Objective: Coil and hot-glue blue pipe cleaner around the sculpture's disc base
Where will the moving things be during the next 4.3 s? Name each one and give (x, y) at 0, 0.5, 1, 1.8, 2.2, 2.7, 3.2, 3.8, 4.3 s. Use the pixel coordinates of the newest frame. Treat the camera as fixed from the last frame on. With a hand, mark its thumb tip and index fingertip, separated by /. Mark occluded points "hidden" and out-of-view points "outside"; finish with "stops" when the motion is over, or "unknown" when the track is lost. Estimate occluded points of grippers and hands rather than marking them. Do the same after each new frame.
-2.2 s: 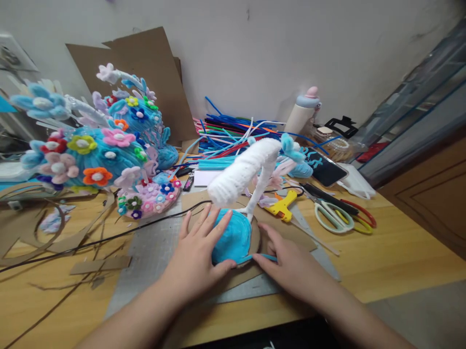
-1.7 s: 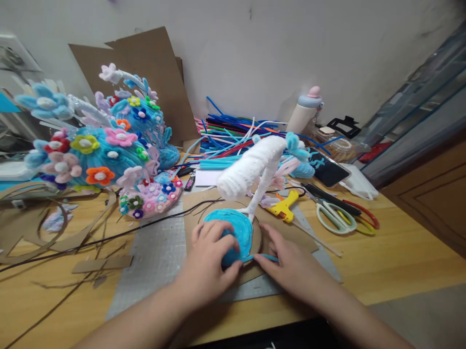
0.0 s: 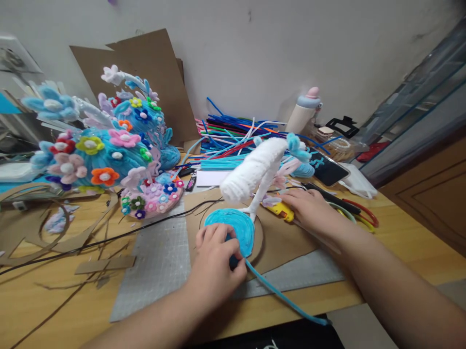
yellow hot glue gun: (282, 209) (318, 209) (308, 225) (289, 257) (291, 254) (293, 245) (292, 235) (291, 229) (291, 228)
right hand: (292, 207)/(275, 201) (310, 218)/(303, 202) unknown

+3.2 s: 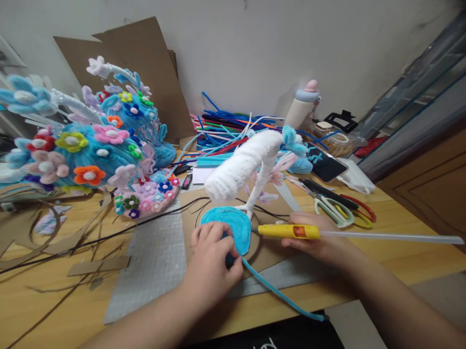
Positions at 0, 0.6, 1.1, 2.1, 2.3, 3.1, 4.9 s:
yellow hot glue gun: (289, 232) (288, 226) (288, 225) (287, 222) (288, 222) (287, 219) (300, 208)

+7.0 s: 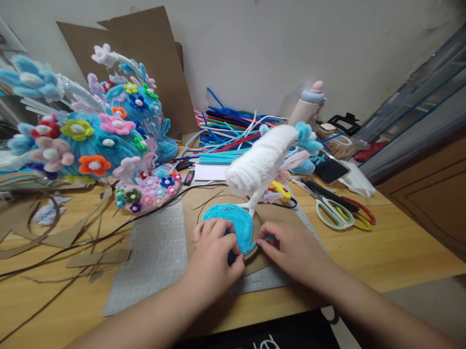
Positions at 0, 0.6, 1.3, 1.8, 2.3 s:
white arched sculpture with blue disc base: (254, 200) (254, 199) (278, 210) (282, 219) (281, 220)
blue pipe cleaner: (255, 246) (263, 228) (263, 252) (259, 258) (260, 255)
left hand: (236, 255)/(237, 258) (235, 254)/(236, 256) (206, 233)/(213, 198) (235, 253)/(242, 252) (239, 250)/(238, 254)
right hand: (262, 241)/(264, 244) (252, 232)/(258, 223) (256, 251)/(264, 246) (257, 258)/(267, 261) (260, 254)/(267, 260)

